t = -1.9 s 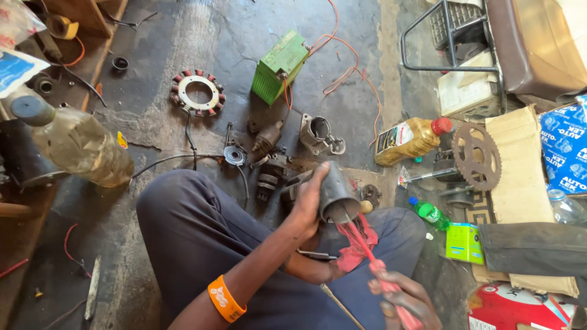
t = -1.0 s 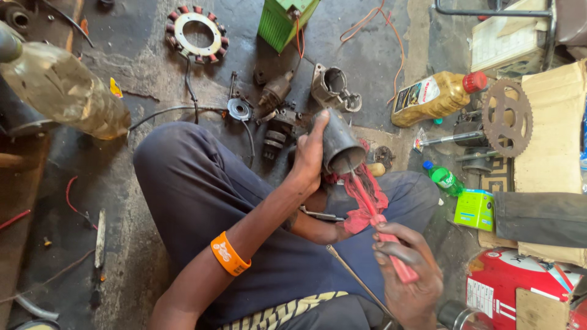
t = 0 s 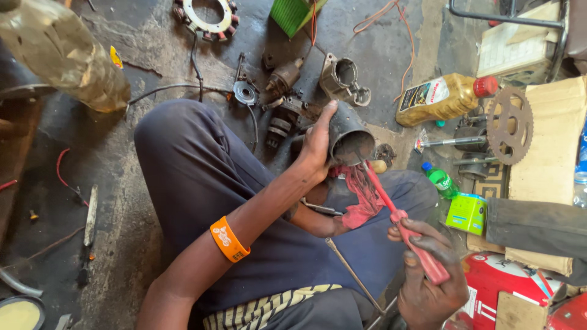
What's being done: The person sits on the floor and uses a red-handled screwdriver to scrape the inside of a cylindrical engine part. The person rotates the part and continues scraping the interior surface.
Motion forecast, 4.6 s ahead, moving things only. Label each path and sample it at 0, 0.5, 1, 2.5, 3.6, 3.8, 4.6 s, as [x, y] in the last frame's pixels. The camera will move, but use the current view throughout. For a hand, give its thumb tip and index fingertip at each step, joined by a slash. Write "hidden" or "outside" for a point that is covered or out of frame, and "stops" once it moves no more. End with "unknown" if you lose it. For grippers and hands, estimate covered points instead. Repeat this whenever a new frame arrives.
left hand: [331, 104]/[346, 113] [340, 108]/[329, 130] [351, 111]/[346, 135] [357, 127]/[351, 143] [350, 120]/[359, 140] [351, 121]/[359, 143] [361, 130]/[361, 156]
right hand: [408, 253]/[415, 240] [385, 236]/[394, 233] [369, 218]/[378, 217] [380, 233]/[383, 227] [451, 290]/[458, 274] [419, 259]/[428, 248] [389, 229]/[399, 220]

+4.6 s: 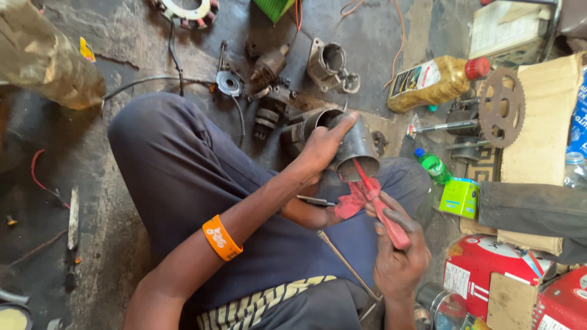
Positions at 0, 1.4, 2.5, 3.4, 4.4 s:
left hand: [351, 120]/[351, 147] [343, 111]/[341, 134] [341, 109]/[350, 127] [276, 74]/[299, 69] [303, 81]/[331, 89]
right hand: [380, 221]/[389, 212] [385, 216]/[392, 207] [385, 252]/[389, 248] [451, 221]/[442, 215] [374, 242]/[379, 218]

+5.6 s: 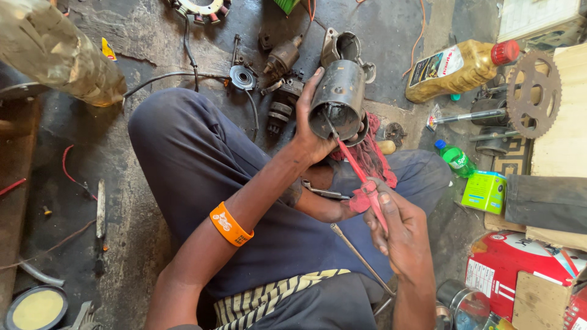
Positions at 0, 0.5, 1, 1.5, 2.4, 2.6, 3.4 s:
left hand: [315, 71]/[356, 84] [321, 77]/[352, 81] [321, 80]/[359, 92] [319, 83]/[354, 92] [326, 85]/[358, 97] [327, 86]/[356, 96] [347, 94]/[362, 104]
right hand: [388, 195]/[369, 183] [380, 197]/[352, 185] [369, 194]/[338, 186] [361, 203]/[342, 187] [371, 216]/[376, 187] [370, 207]/[377, 181] [364, 199]/[363, 188]

